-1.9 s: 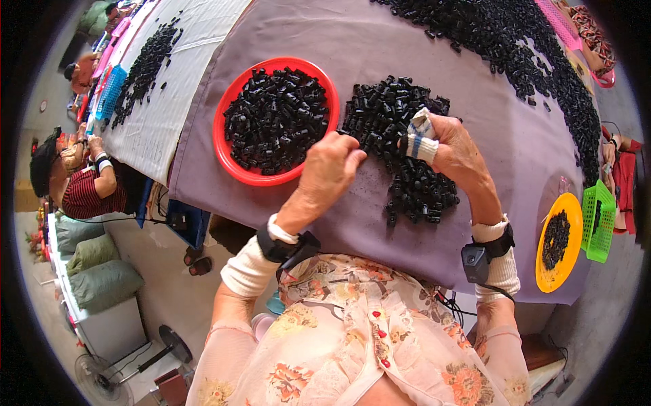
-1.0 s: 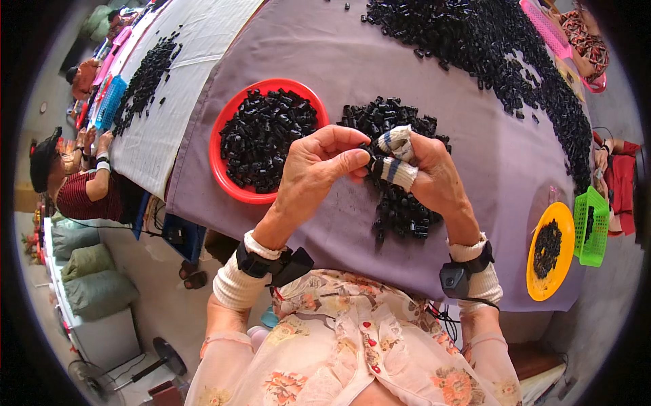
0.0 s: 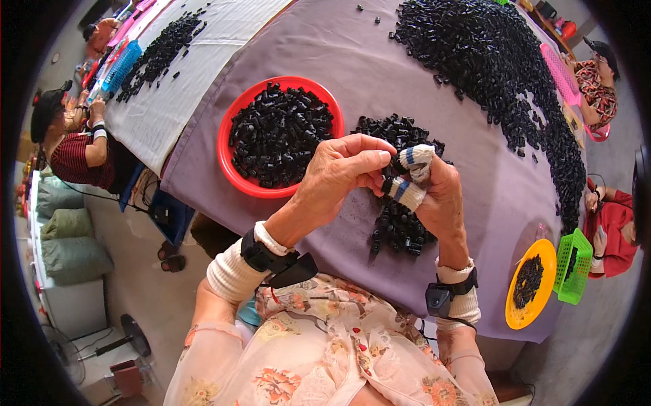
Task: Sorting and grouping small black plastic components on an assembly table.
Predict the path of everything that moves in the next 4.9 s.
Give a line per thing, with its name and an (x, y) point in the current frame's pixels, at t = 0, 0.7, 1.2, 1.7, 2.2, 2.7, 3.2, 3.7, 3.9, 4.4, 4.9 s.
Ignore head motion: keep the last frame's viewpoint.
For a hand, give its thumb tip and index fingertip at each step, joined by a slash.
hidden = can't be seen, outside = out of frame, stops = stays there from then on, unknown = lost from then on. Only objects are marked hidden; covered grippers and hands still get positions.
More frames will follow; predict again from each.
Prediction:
small black plastic component: (391, 162) (386, 161) (383, 162) (385, 166) (384, 171) (383, 175) (381, 170) (382, 174) (382, 175) (379, 167) (375, 173)
left hand: (382, 155)/(391, 150) (375, 154)/(386, 140) (372, 158)/(385, 141) (374, 161)/(387, 145) (376, 163)/(390, 152) (375, 166)/(387, 156) (374, 162)/(387, 152) (373, 164)/(387, 154) (373, 166)/(386, 156) (370, 161)/(383, 149) (373, 159)/(380, 152)
right hand: (386, 184)/(398, 164) (388, 175)/(404, 157) (386, 180)/(402, 167) (381, 192)/(393, 177) (377, 193)/(388, 179) (374, 194)/(386, 183) (373, 195)/(384, 185) (374, 197)/(386, 184) (375, 197)/(387, 183) (375, 189)/(386, 178) (372, 186)/(383, 176)

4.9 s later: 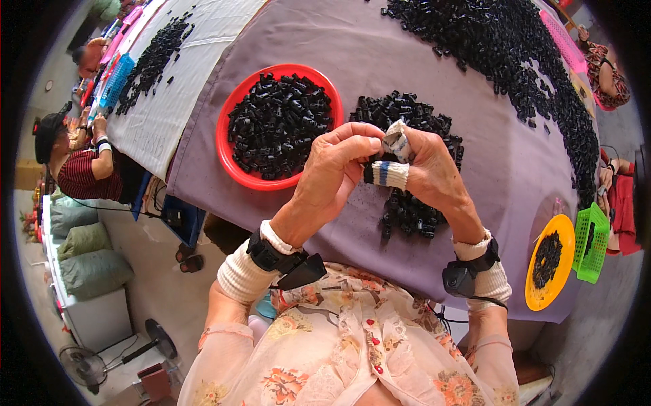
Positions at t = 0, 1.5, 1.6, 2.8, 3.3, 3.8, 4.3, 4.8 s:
left hand: (371, 139)/(379, 132) (382, 172)/(373, 165) (385, 177)/(376, 167) (360, 141)/(372, 134) (373, 160)/(385, 147) (368, 141)/(380, 136) (375, 144)/(388, 137) (377, 145)/(391, 137)
right hand: (375, 169)/(385, 157) (421, 160)/(429, 164) (421, 162)/(429, 165) (391, 165)/(398, 146) (398, 149)/(406, 136) (379, 172)/(398, 161) (380, 180)/(392, 163) (383, 178)/(390, 164)

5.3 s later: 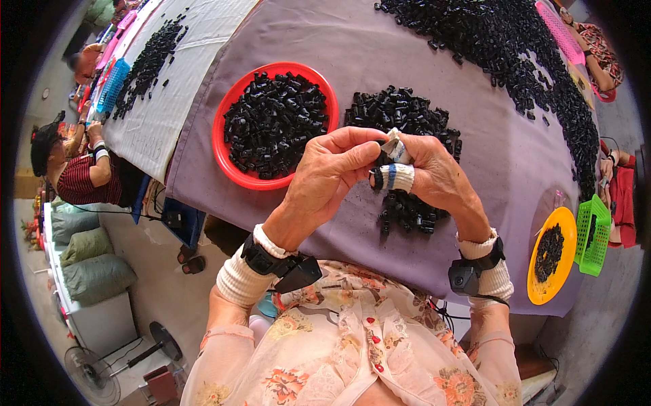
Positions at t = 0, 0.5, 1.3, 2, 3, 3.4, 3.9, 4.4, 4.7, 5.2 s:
small black plastic component: (381, 155) (381, 149) (386, 157) (384, 148) (383, 149) (385, 153) (386, 151) (382, 143) (378, 138) (375, 139)
right hand: (374, 175)/(383, 163) (371, 176)/(382, 170) (376, 180)/(393, 169) (373, 172)/(391, 161) (375, 172)/(390, 160) (375, 173)/(388, 164) (376, 174)/(392, 162) (379, 167)/(392, 152) stops

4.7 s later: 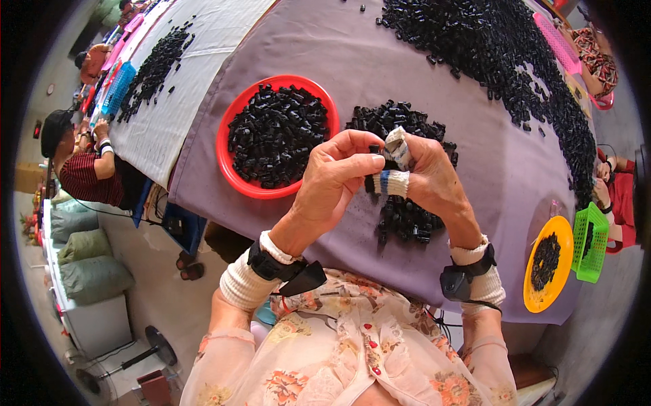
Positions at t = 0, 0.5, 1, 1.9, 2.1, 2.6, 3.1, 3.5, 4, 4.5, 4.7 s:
small black plastic component: hidden hidden hidden hidden hidden hidden hidden (350, 145) (364, 149) stops
left hand: (373, 154)/(378, 139) (360, 142)/(374, 134) (357, 147)/(369, 140) (296, 126)/(291, 115) (373, 179)/(362, 174) (382, 198)/(377, 189) (378, 207)/(374, 199) (332, 134)/(352, 129) (349, 144)/(363, 129) stops
right hand: (376, 179)/(387, 164) (372, 174)/(387, 162) (367, 181)/(386, 168) (409, 164)/(414, 168) (400, 173)/(408, 174) (396, 180)/(407, 180) (394, 180)/(402, 181) (366, 176)/(385, 163) (361, 178)/(380, 165) stops

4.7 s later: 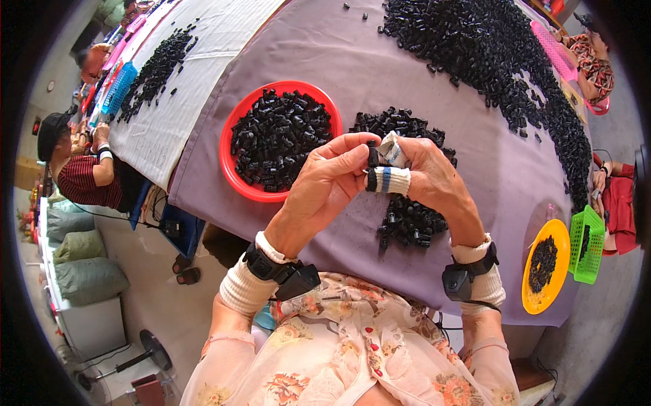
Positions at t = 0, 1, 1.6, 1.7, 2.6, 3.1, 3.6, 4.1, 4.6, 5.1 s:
left hand: (354, 146)/(371, 135) (357, 147)/(366, 138) (357, 147)/(372, 135) (358, 147)/(373, 134) (362, 146)/(375, 140) stops
right hand: (369, 178)/(383, 168) (374, 181)/(385, 169) (378, 172)/(388, 163) (382, 171)/(390, 162) (372, 181)/(384, 167) stops

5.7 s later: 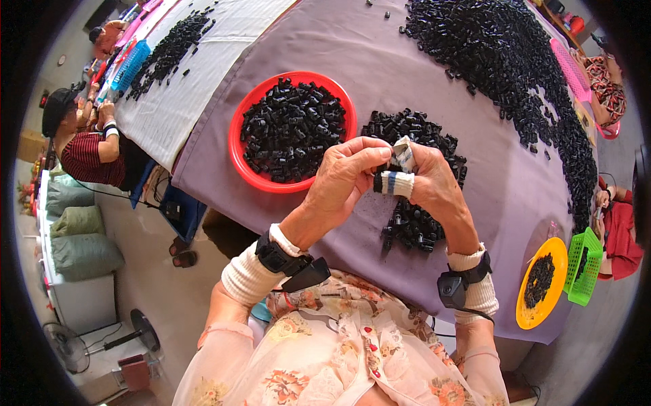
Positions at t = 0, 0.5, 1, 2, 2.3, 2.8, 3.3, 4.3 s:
small black plastic component: hidden hidden hidden (370, 147) (368, 147) (376, 151) (381, 155) (385, 156)
left hand: (381, 151)/(387, 144) (302, 113)/(294, 97) (384, 170)/(385, 160) (351, 135)/(372, 126) (350, 139)/(366, 129) (359, 137)/(377, 130) (368, 138)/(384, 133) (373, 143)/(388, 136)
right hand: (382, 181)/(393, 170) (437, 165)/(438, 166) (436, 178)/(433, 173) (365, 170)/(389, 160) (367, 172)/(389, 164) (375, 172)/(390, 162) (374, 177)/(389, 167) (377, 179)/(395, 167)

